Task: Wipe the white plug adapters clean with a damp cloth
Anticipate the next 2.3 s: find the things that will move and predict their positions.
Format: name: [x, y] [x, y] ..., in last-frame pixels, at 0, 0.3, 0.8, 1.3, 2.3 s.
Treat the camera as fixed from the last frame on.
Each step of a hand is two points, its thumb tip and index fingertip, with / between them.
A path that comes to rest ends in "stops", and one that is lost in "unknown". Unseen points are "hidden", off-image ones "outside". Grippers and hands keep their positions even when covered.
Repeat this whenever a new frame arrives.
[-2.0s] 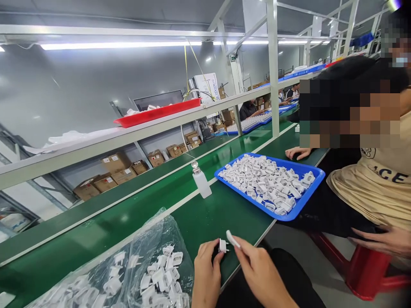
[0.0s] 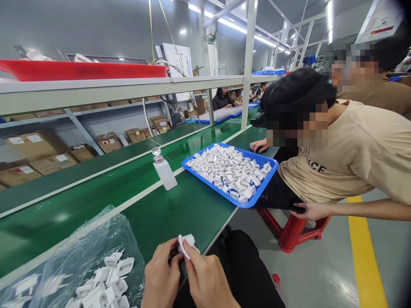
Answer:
white cleaning cloth: [185, 246] [185, 247] [182, 239] [187, 245] [205, 265]
white plug adapter: [182, 247] [181, 249] [182, 247] [184, 248] [193, 284]
left hand: [176, 252]/[180, 241] [176, 253]/[181, 243] [177, 252]/[182, 244] [178, 252]/[182, 242] [199, 290]/[177, 284]
right hand: [190, 258]/[181, 239] [188, 261]/[179, 243] [186, 248]/[177, 237] [191, 259]/[182, 245] [208, 277]/[196, 268]

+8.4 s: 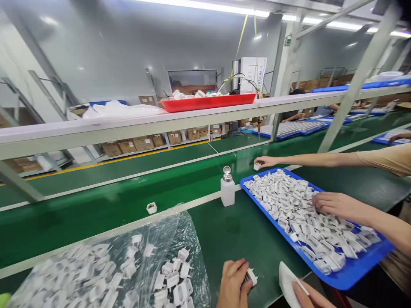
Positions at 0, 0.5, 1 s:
white cleaning cloth: [257, 282] [253, 273] [255, 277]
left hand: [247, 281]/[251, 264] [245, 284]/[251, 273] [244, 285]/[252, 280]

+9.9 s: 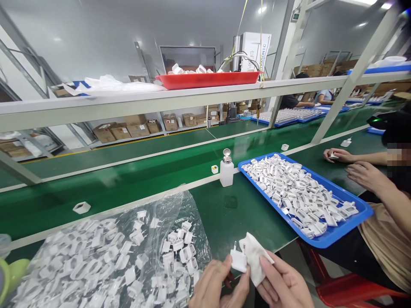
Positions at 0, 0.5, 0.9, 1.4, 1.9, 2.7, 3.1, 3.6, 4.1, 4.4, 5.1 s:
white cleaning cloth: [256, 257] [307, 261] [353, 265] [274, 260] [244, 253] [244, 232] [249, 227] [255, 202] [276, 191] [282, 184] [302, 195]
white plug adapter: [238, 260] [261, 234] hidden hidden hidden hidden hidden hidden hidden hidden hidden
white pump bottle with metal cap: [227, 172] [227, 172] [227, 172] [227, 172] [227, 172] [227, 172] [227, 172] [227, 172] [242, 168] [254, 170] [272, 176]
left hand: [240, 261]/[237, 260] [266, 238]/[265, 231] [303, 207]/[300, 189] [271, 254]/[261, 239] [238, 252]/[229, 238] [178, 260]/[190, 245] [223, 243]/[224, 233] [231, 175]/[212, 167] [242, 171]/[241, 162] [246, 173]/[254, 159] [263, 174]/[274, 162]

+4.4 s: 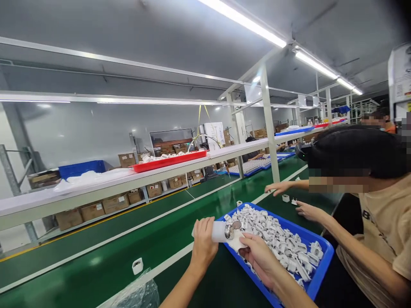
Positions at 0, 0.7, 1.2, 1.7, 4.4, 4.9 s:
white cleaning cloth: [236, 242] [257, 251] [265, 249] [265, 250] outside outside
white pump bottle with metal cap: [216, 231] [230, 234] [236, 236] [237, 237] [203, 233] [203, 233]
left hand: [211, 236]/[215, 219] [223, 234]/[231, 219] [230, 237]/[237, 219] [231, 238]/[237, 219] unknown
right hand: [236, 234]/[236, 236] [255, 242]/[255, 243] [263, 247]/[262, 245] [264, 247]/[261, 246] [270, 306]/[265, 304] outside

